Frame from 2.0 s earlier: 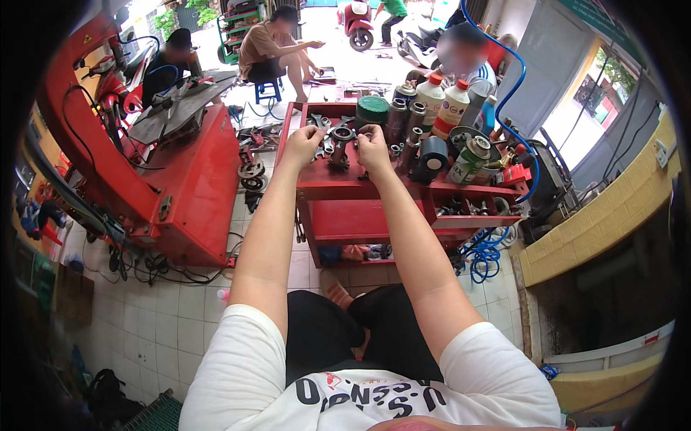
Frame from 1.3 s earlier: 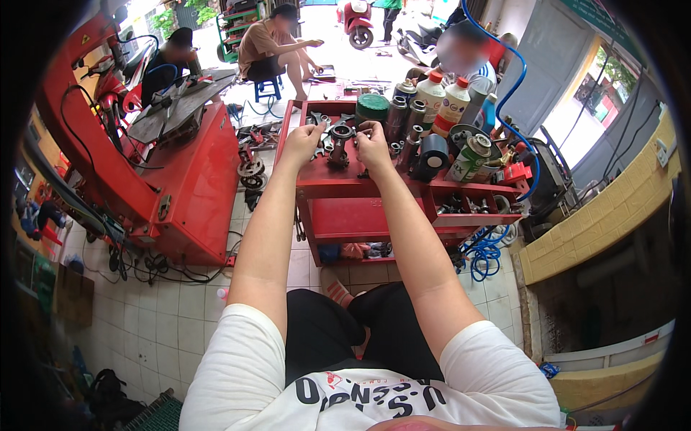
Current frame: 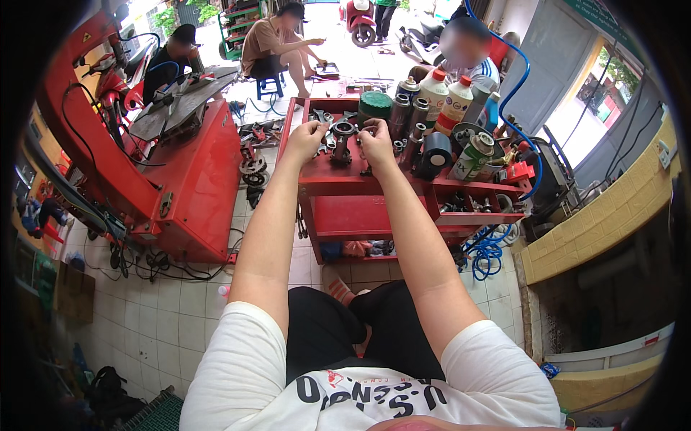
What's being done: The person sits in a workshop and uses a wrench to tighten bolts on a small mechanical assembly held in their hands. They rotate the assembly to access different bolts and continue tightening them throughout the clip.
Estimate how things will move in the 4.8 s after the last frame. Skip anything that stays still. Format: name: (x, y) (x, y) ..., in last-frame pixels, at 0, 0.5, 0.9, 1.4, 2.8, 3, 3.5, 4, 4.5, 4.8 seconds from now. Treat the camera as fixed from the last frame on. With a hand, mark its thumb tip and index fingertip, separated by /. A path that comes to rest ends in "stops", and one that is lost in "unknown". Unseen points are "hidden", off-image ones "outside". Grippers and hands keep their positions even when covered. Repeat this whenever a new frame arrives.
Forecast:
left hand: (328, 123)/(324, 136) (327, 123)/(325, 132) (326, 120)/(325, 128) (327, 123)/(323, 129) (327, 123)/(327, 120) stops

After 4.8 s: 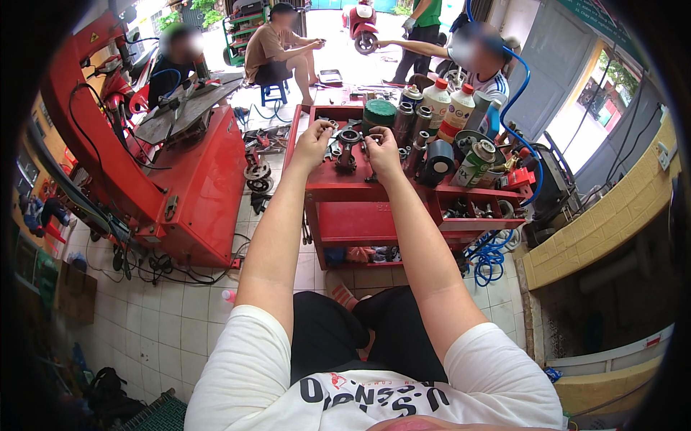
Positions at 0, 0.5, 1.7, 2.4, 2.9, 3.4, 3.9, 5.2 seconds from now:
left hand: (331, 131)/(333, 129) (334, 134)/(338, 130) (335, 133)/(332, 140) stops

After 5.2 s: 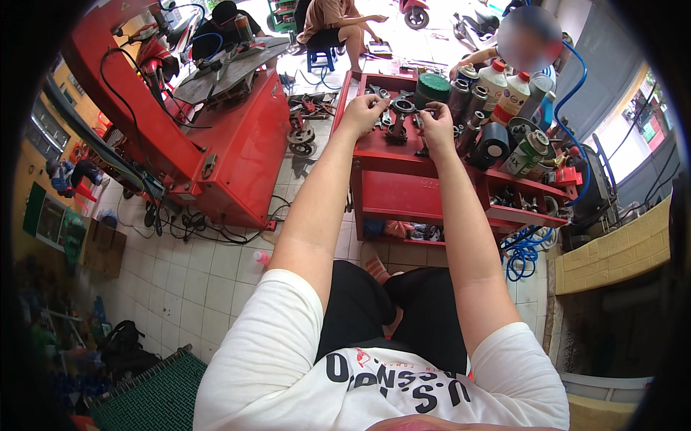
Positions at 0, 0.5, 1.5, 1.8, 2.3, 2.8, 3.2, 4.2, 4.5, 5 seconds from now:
right hand: (420, 110)/(425, 105) (421, 107)/(424, 107) (419, 107)/(422, 107) (420, 109)/(422, 106) (421, 107)/(423, 106) (424, 107)/(424, 108) (425, 112)/(425, 108) (421, 104)/(417, 110) (415, 104)/(411, 115) (413, 106)/(410, 115)

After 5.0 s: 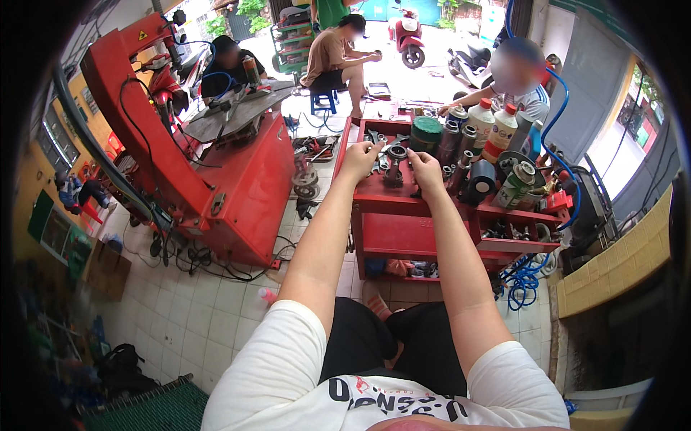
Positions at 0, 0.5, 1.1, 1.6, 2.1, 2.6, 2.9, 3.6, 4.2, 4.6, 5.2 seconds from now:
dark metal ring-topped assembly: (395, 165) (393, 165) (393, 165) (386, 163) (381, 164) (384, 165) stops
left hand: (383, 142)/(375, 157) (380, 147)/(377, 152) (396, 161)/(386, 150) (382, 153)/(378, 141) (369, 146)/(370, 141) (374, 148)/(377, 142) stops
right hand: (408, 149)/(406, 158) (407, 149)/(404, 158) (409, 149)/(406, 158) (411, 165)/(413, 158) (409, 150)/(408, 153) (404, 150)/(403, 151) stops

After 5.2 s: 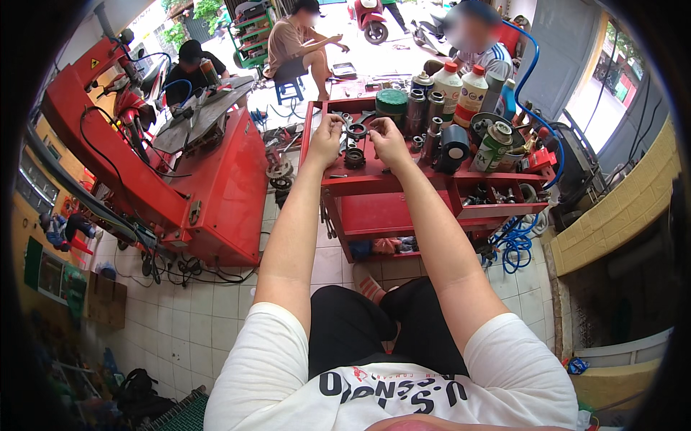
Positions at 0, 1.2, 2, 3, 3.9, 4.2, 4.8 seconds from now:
left hand: (340, 124)/(341, 123) (342, 122)/(344, 121) (343, 127)/(343, 122) (343, 118)/(340, 119) (300, 143)/(292, 123) (329, 146)/(332, 129) (330, 145)/(333, 128)

